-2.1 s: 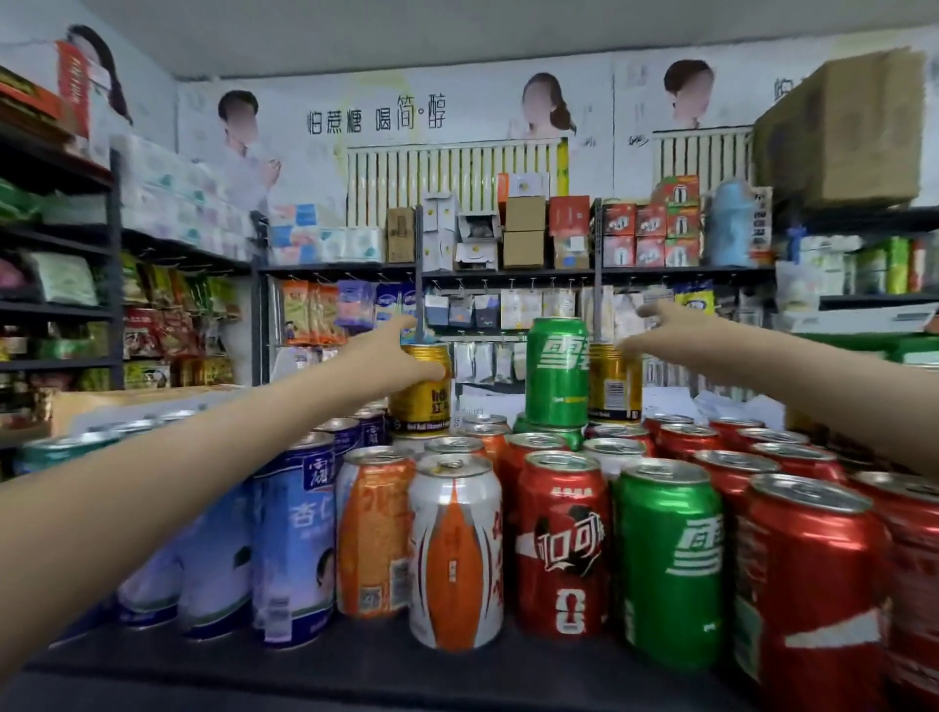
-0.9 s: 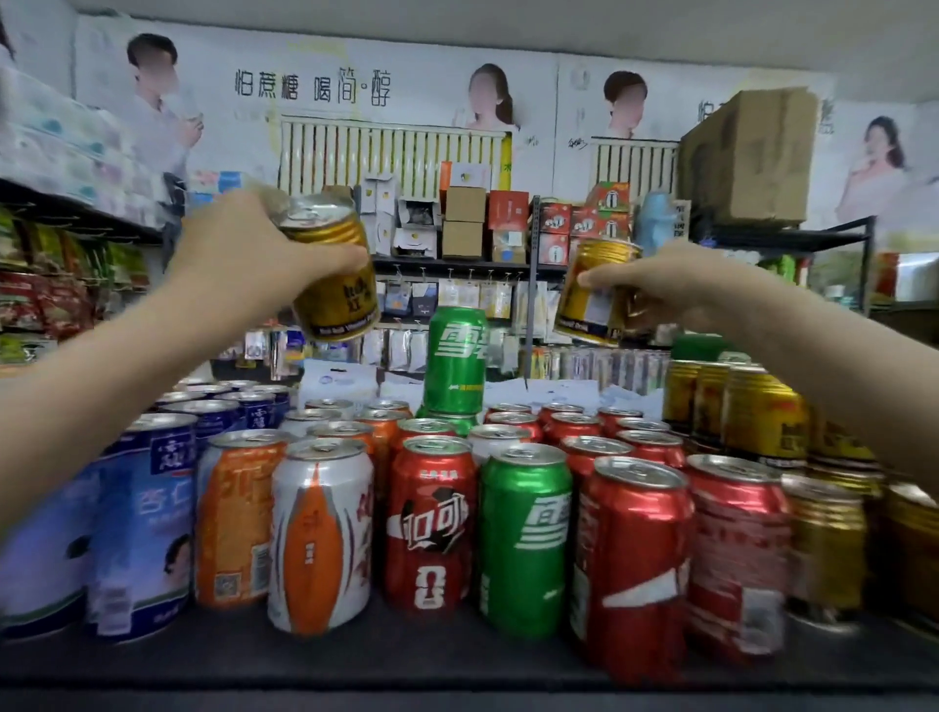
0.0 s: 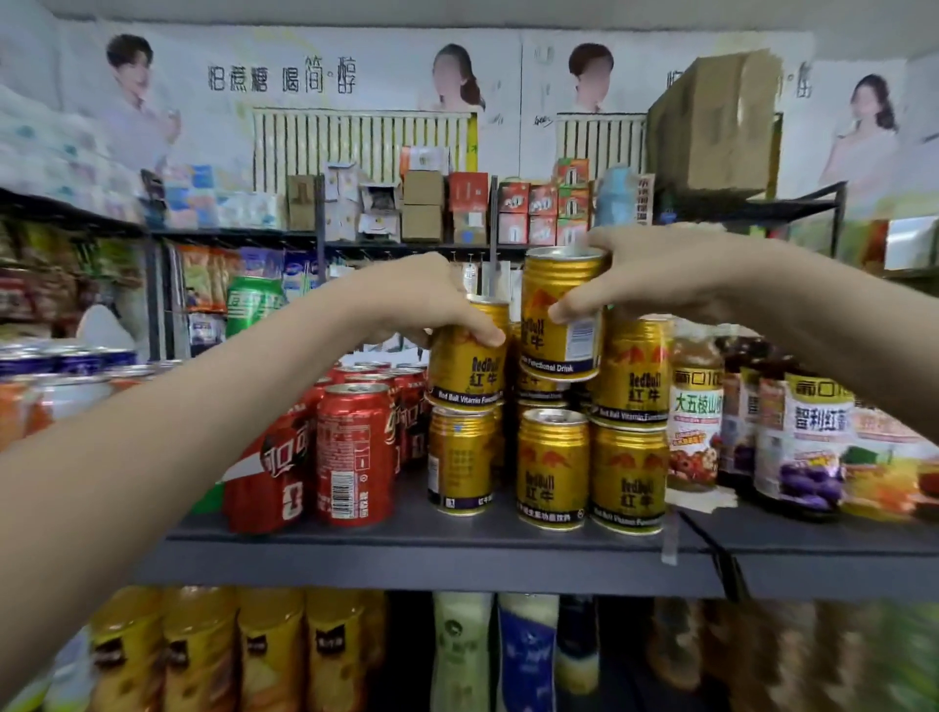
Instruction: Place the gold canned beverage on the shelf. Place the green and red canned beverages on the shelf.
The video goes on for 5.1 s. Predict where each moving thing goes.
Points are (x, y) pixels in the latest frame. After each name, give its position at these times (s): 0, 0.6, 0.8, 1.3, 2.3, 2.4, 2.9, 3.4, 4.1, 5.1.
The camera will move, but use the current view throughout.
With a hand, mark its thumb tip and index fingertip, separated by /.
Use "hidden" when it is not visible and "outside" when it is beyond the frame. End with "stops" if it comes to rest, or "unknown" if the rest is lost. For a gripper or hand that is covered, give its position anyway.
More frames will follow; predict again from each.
gold Red Bull can: (562, 314) (554, 358) (548, 367) (556, 369) (557, 361) stops
green Sprite can: (210, 496) (210, 496) (210, 496) (210, 496) (210, 496) (210, 496) (210, 496) (210, 496) (226, 441) (17, 427)
left hand: (506, 335)/(471, 333) (496, 349)/(476, 351) (496, 349)/(474, 348) (498, 349)/(466, 318) (265, 525)/(252, 471) (237, 558)/(218, 509) (33, 550)/(32, 496) (81, 520)/(91, 460) (187, 441)/(168, 360) outside
right hand: (546, 324)/(544, 289) (533, 358)/(533, 313) (527, 359)/(548, 325) (538, 365)/(526, 311) (342, 524)/(373, 433) (301, 542)/(337, 449) (5, 556)/(31, 485) (193, 483)/(229, 426) (272, 442)/(305, 378) (194, 428)/(226, 357)

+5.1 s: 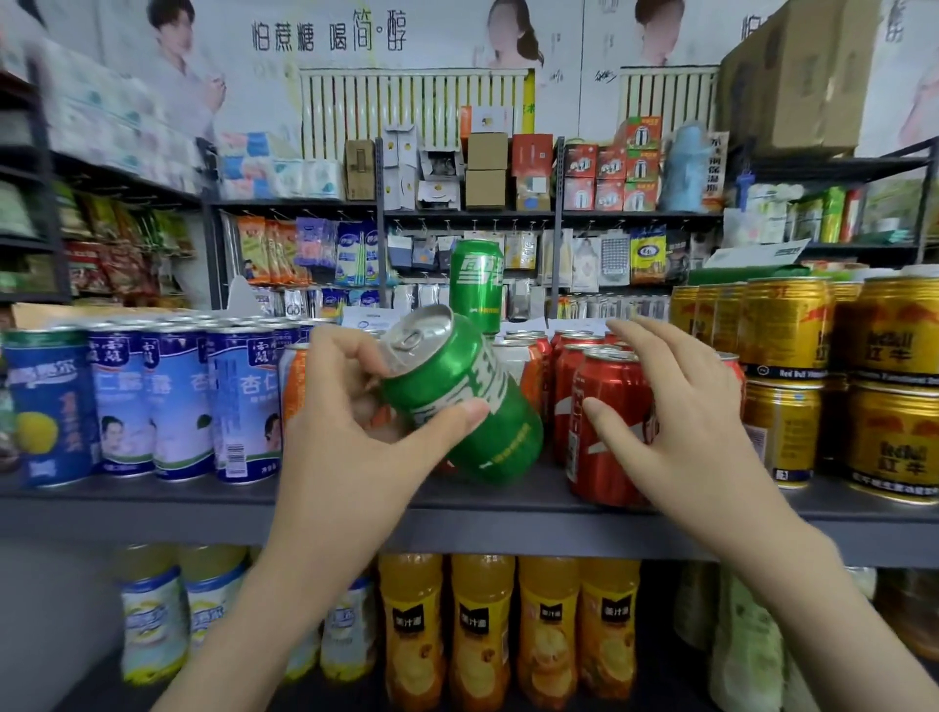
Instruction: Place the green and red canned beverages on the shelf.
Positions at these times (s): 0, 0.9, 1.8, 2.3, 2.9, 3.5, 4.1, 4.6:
green Sprite can: (461, 396) (367, 218) (364, 258) (364, 246) (361, 255) (344, 251) (356, 238) (412, 285)
red Coca-Cola can: (455, 399) (455, 399) (454, 406) (508, 417) (532, 416) stops
red Coca-Cola can: hidden (440, 389) (440, 389) (440, 389) (440, 389) (447, 390) (449, 324) (530, 262)
left hand: (488, 420)/(395, 377) (383, 188)/(328, 143) (377, 229)/(335, 186) (380, 217)/(335, 171) (375, 230)/(338, 189) (354, 227)/(324, 188) (372, 211)/(332, 175) (444, 270)/(413, 233)
right hand: (591, 398)/(602, 322) (475, 228)/(504, 202) (454, 388)/(434, 335) (486, 389)/(487, 345) (458, 337)/(463, 309) (424, 367)/(457, 349) (441, 303)/(465, 298) (522, 237)/(540, 228)

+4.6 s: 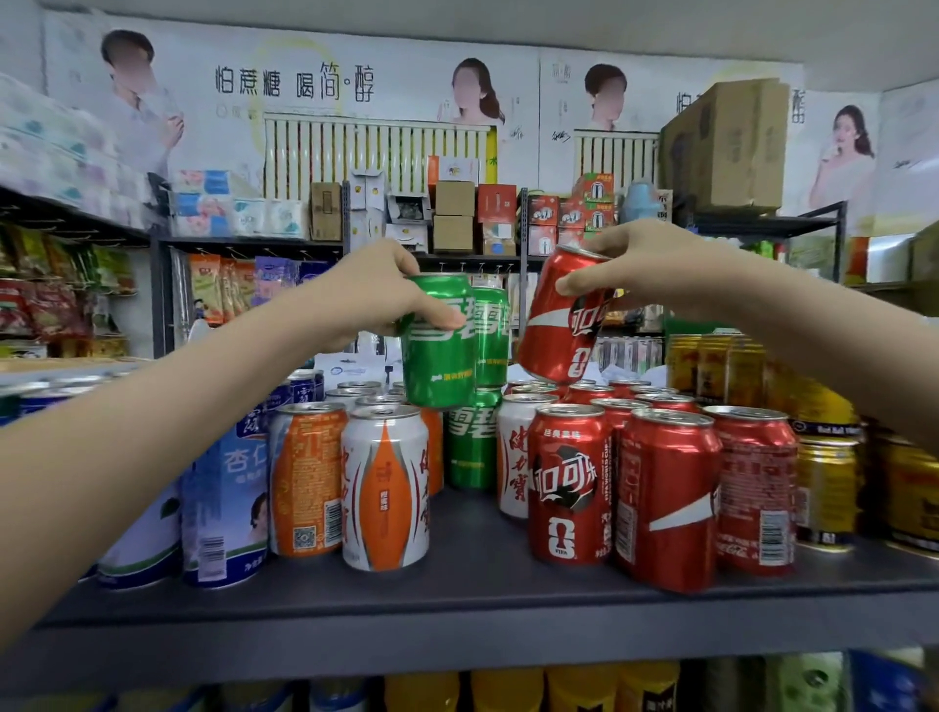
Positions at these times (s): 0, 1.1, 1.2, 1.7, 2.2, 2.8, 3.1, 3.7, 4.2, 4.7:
green Sprite can: (437, 341) (457, 461) stops
red Coca-Cola can: (569, 484) (569, 484) (569, 484) (569, 484) (569, 485) (561, 449) (564, 402) (753, 295) (716, 333) (744, 334)
red Coca-Cola can: (563, 316) (619, 337) stops
left hand: (468, 323)/(430, 282) (466, 448)/(462, 388) (467, 448)/(461, 389) (595, 421)/(563, 405) (617, 450)/(555, 433) (601, 410)/(556, 388) (616, 354)/(547, 342) (677, 254)/(655, 238) (750, 495)/(673, 403) (734, 493)/(665, 402)
right hand: (552, 289)/(563, 278) (594, 305)/(611, 303) (590, 305)/(608, 300) (595, 307)/(606, 300) (600, 306)/(608, 294) (658, 332)/(686, 252) (674, 352)/(663, 271) (723, 302)/(730, 272) (680, 333)/(702, 313) (723, 337)/(726, 317)

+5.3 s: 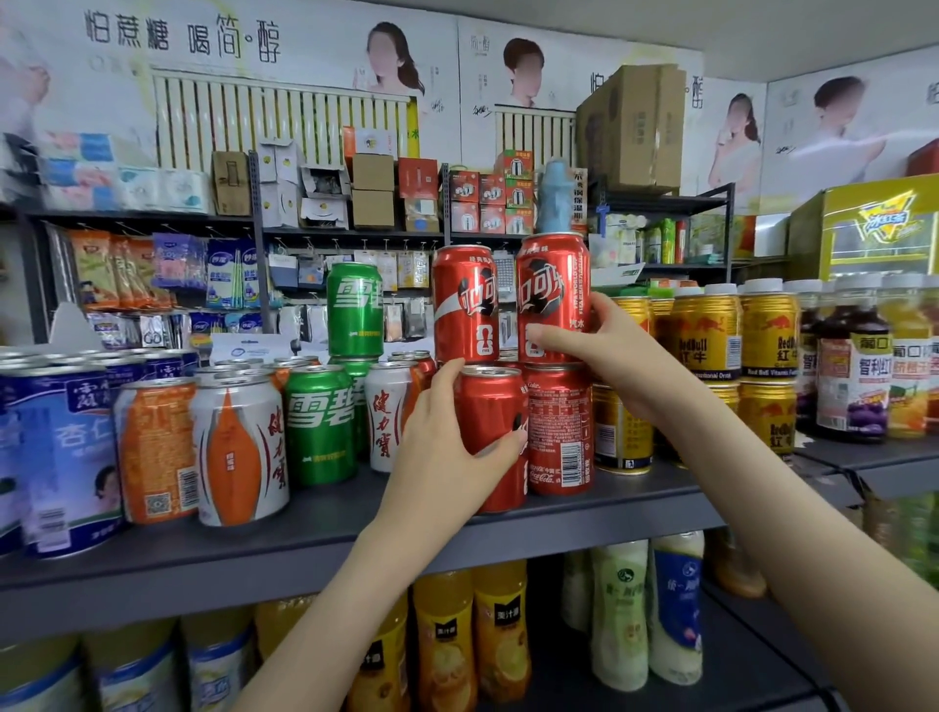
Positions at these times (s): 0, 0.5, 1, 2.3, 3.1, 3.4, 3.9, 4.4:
white and orange Jianlibao can: (392, 415) (392, 415) (392, 415) (389, 415) (344, 438) (323, 470) (234, 496) (129, 521)
left hand: (532, 429)/(468, 349) (536, 437)/(464, 357) (507, 452)/(449, 379) (245, 487)/(203, 399) (275, 492)/(219, 404) (316, 527)/(291, 418) (252, 560)/(243, 456) (145, 560)/(130, 502)
right hand: (523, 334)/(550, 294) (529, 386)/(570, 332) (538, 446)/(599, 369) (375, 416)/(394, 365) (310, 443)/(349, 391) (279, 475)/(344, 420) (175, 512)/(236, 404) (193, 483)/(228, 397)

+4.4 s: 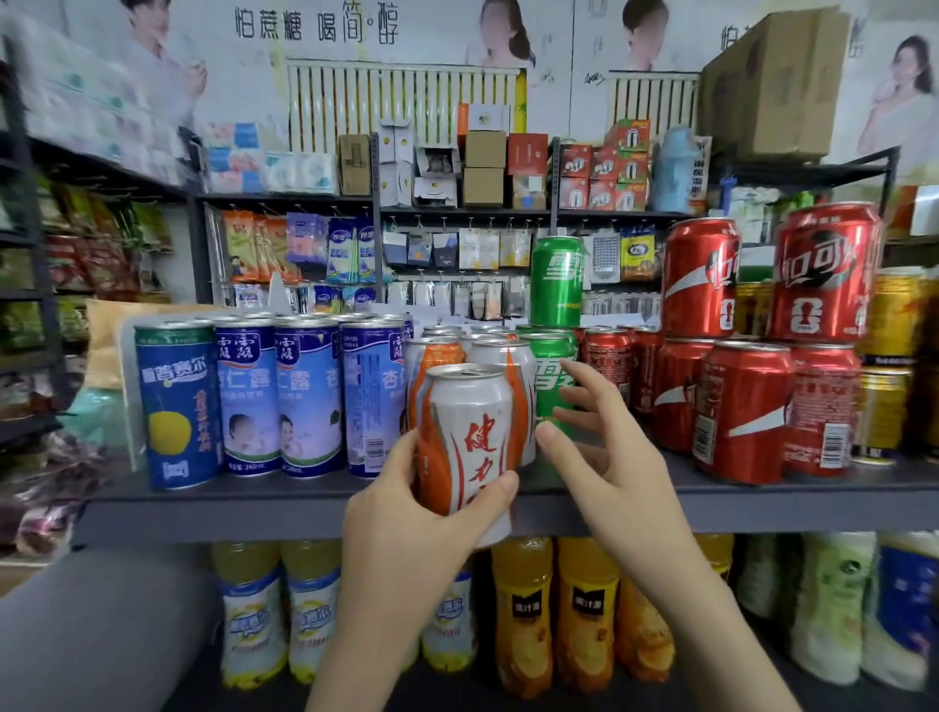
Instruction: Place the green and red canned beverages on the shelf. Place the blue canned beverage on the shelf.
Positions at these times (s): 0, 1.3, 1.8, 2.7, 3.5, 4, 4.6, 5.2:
white and orange Jianlibao can: (467, 452) (460, 404) stops
left hand: (515, 484)/(466, 437) (506, 424)/(405, 359) (474, 433)/(406, 368) (203, 705)/(215, 655) (42, 434)/(44, 419) (177, 411)/(161, 377) (120, 356)/(142, 341) (186, 356)/(187, 326)
right hand: (535, 424)/(559, 353) (509, 423)/(524, 332) (511, 433)/(532, 351) (284, 691)/(296, 617) (145, 343)/(152, 284) (132, 353)/(168, 315) (171, 284)/(159, 289) (213, 323)/(158, 325)

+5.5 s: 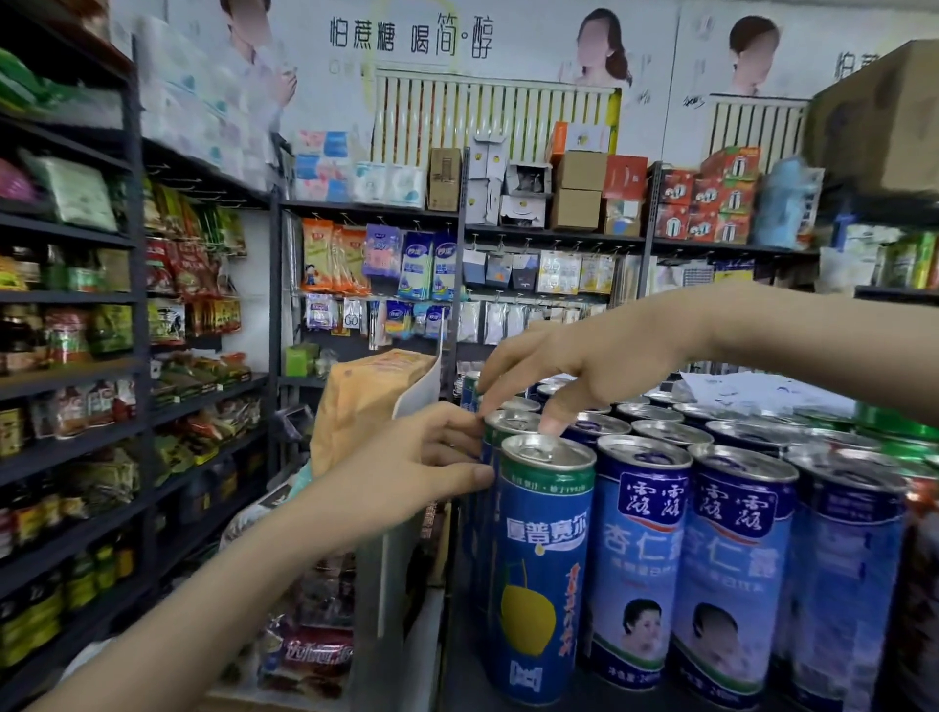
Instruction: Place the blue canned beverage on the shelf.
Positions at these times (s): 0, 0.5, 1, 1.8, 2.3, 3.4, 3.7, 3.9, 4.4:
left hand: (492, 474)/(498, 439) (485, 433)/(498, 432) (472, 385)/(507, 413) (440, 303)/(461, 291) (445, 374)/(449, 369) (453, 381)/(459, 373) (453, 382)/(465, 379) (456, 383)/(465, 377) (523, 396)/(541, 388)
right hand: (532, 430)/(475, 416) (541, 434)/(483, 419) (536, 415)/(470, 396) (513, 370)/(469, 361) (474, 375)/(467, 369) (515, 395)/(470, 383) (526, 401)/(467, 386) (514, 398)/(477, 382) (528, 390)/(485, 384)

